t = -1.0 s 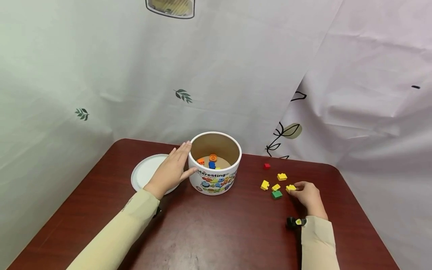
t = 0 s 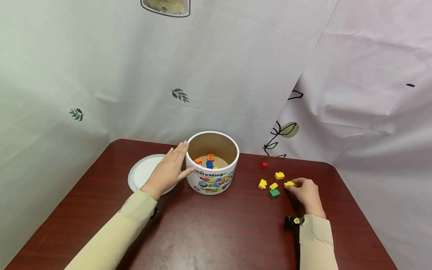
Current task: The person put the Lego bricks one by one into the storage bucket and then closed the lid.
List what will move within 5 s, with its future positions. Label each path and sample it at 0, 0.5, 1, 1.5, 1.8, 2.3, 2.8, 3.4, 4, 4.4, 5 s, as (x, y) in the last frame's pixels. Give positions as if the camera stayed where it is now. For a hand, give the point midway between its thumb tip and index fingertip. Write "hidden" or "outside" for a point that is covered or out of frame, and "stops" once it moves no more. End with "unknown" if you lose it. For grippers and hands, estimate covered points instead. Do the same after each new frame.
yellow Lego brick: (289, 184) (283, 177) (272, 169) (259, 164) (255, 156) (243, 146) (228, 142) (219, 146) (218, 159) (223, 165) (223, 165)
right hand: (289, 186) (283, 178) (272, 170) (258, 166) (255, 158) (240, 148) (225, 144) (215, 147) (215, 147) (220, 140) (264, 142)

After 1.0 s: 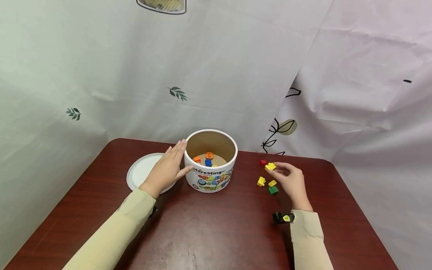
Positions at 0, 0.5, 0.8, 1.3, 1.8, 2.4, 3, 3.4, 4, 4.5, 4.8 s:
yellow Lego brick: (271, 167) (258, 161) (253, 154) (241, 144) (226, 140) (217, 144) (217, 157) (221, 163) stops
right hand: (270, 168) (257, 163) (253, 156) (238, 146) (223, 142) (213, 145) (213, 146) (218, 138) (262, 140) (281, 156) (280, 164)

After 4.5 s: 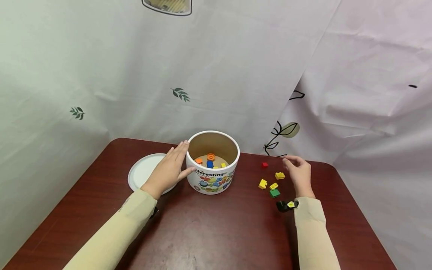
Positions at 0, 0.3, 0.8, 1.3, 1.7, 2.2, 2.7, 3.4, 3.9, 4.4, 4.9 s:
yellow Lego brick: (279, 175) (279, 175) (280, 175) (280, 175) (281, 174) (280, 172) (274, 166) (261, 160) (248, 153) (231, 149) (217, 145)
right hand: (284, 159) (282, 167) (279, 176) (279, 176) (279, 176) (278, 172) (273, 166) (257, 160) (245, 155) (228, 151) (212, 146)

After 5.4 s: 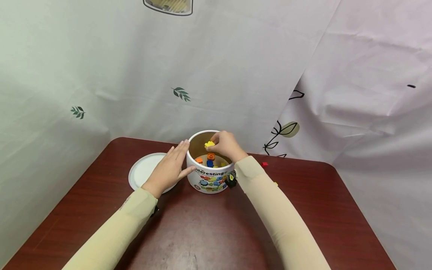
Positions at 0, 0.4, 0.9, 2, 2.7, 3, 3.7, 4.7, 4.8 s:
yellow Lego brick: (210, 145) (208, 165) stops
green Lego brick: (274, 192) (274, 192) (274, 192) (274, 192) (274, 192) (274, 192) (274, 191) (272, 183) (270, 181)
right hand: (205, 146) (205, 143) (218, 139) (265, 172) (273, 190) (274, 195) (273, 195) (271, 186) (270, 184)

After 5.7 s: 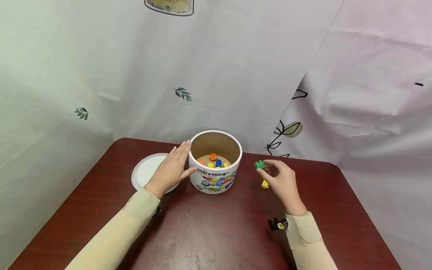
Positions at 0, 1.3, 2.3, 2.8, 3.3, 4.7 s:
green Lego brick: (260, 165) (226, 145) (204, 154) (206, 159) stops
right hand: (258, 167) (222, 148) (204, 148) (215, 139) (247, 148) (278, 187)

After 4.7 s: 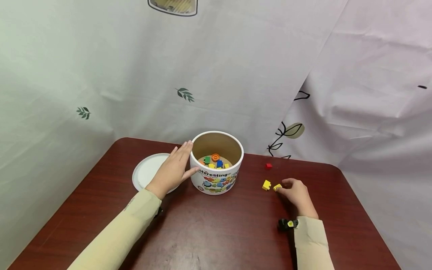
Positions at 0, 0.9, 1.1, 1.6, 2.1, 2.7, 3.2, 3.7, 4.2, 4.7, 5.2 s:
narrow yellow Lego brick: (277, 187) (278, 187) (278, 187) (279, 185) (278, 180) (269, 171) (254, 162) (243, 151) (231, 141) (225, 139) (225, 166)
right hand: (280, 188) (278, 191) (278, 190) (279, 189) (278, 183) (268, 173) (253, 165) (241, 153) (229, 143) (222, 141) (228, 139)

